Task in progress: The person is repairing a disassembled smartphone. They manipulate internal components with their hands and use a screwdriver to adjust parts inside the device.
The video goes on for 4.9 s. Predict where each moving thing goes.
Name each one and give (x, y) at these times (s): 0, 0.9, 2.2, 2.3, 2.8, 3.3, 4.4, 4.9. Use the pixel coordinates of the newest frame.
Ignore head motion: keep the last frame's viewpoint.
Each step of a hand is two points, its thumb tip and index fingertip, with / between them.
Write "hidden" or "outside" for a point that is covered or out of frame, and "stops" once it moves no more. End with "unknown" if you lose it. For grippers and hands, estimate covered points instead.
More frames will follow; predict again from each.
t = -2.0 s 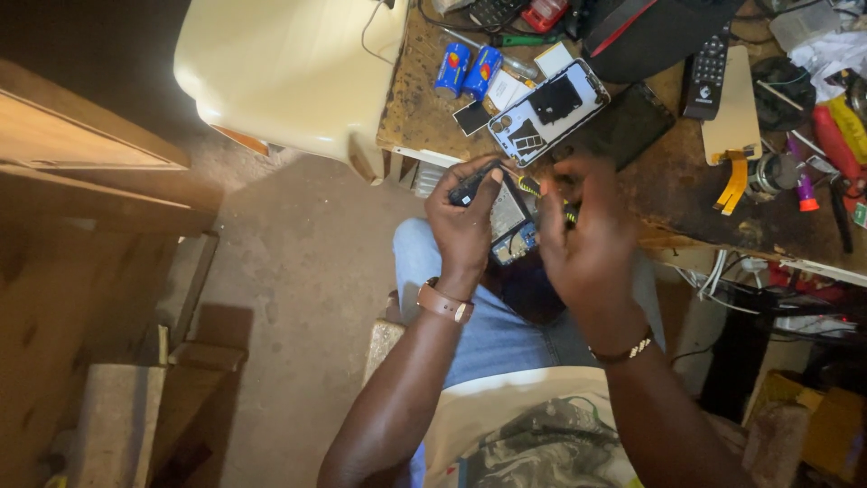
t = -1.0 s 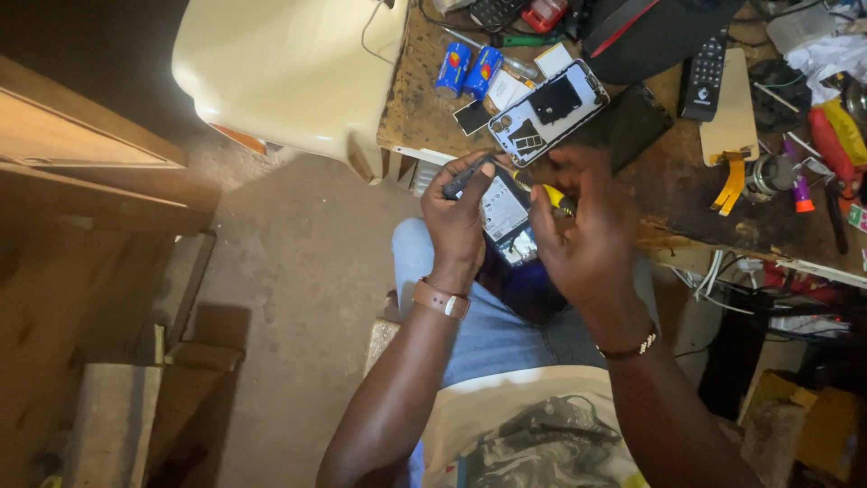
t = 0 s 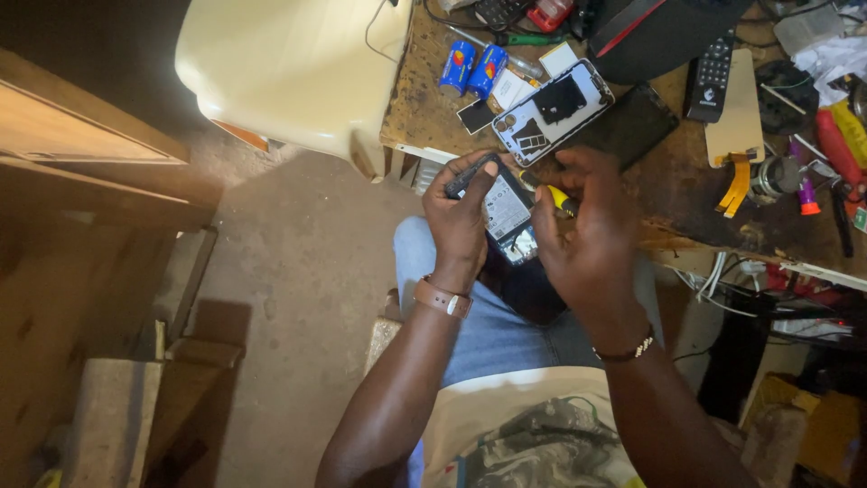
yellow and black screwdriver: (551, 194) (550, 195) (538, 191) (539, 193) (546, 188) (556, 186) (560, 184) (620, 173)
right hand: (547, 183)/(561, 151) (543, 185)/(564, 152) (521, 183)/(535, 157) (523, 188)/(535, 166) (524, 181)/(545, 152) (539, 172)/(556, 156) (544, 191)/(563, 138) (611, 185)/(616, 165)

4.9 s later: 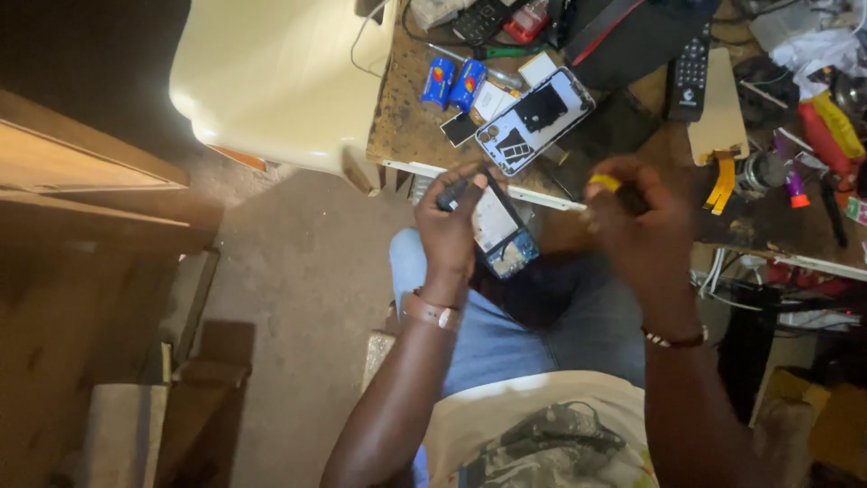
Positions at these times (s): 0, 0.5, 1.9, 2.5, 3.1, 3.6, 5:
yellow and black screwdriver: (601, 182) (610, 146) (582, 201) (569, 203) (565, 199) (566, 200) (534, 223)
left hand: (494, 177)/(482, 166) (480, 188)/(483, 173) (490, 197)/(513, 159) (473, 184)/(511, 154) (474, 185)/(507, 156) (474, 184)/(510, 156) (480, 201)/(495, 155)
right hand: (594, 194)/(598, 174) (620, 143)/(612, 137) (581, 229)/(597, 203) (565, 225)/(580, 208) (562, 213)/(562, 203) (563, 226)/(567, 215) (528, 240)/(514, 216)

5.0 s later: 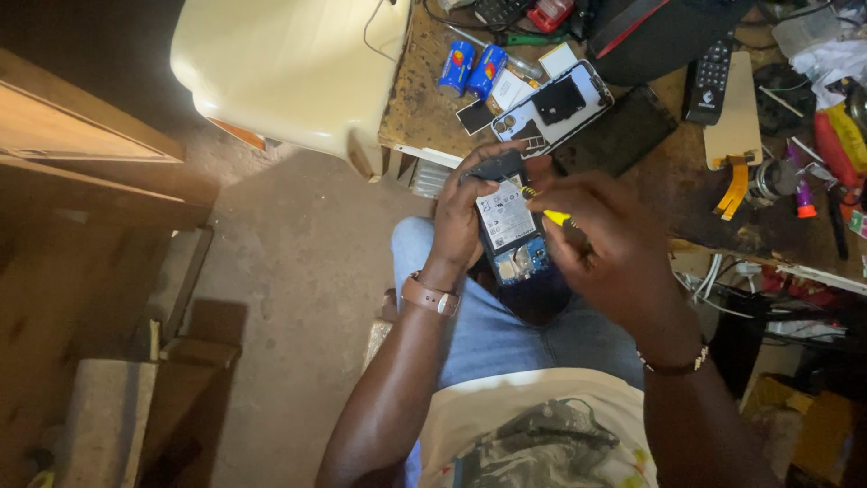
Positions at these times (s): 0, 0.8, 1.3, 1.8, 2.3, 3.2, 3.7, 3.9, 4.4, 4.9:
opened smartphone with exposed battery: (508, 218) (500, 217) (498, 217) (497, 217) (498, 218) (500, 219) (502, 221) (502, 222) (496, 221) (486, 212)
yellow and black screwdriver: (553, 213) (546, 194) (550, 193) (551, 195) (553, 194) (546, 196) (555, 188) (550, 191) (544, 193) (628, 158)
left hand: (493, 189)/(510, 142) (469, 166)/(511, 144) (442, 158)/(508, 150) (450, 161)/(503, 150) (452, 163)/(505, 152) (459, 166)/(507, 154) (456, 170)/(504, 159) (457, 170)/(504, 159) (454, 169)/(502, 159) (436, 163)/(495, 144)
right hand: (544, 231)/(533, 205) (545, 215)/(529, 164) (531, 204)/(524, 163) (539, 193)/(535, 174) (537, 202)/(540, 188) (537, 209)/(527, 178) (530, 179)/(551, 181) (531, 199)/(535, 164) (529, 201)/(529, 170) (611, 165)/(620, 149)

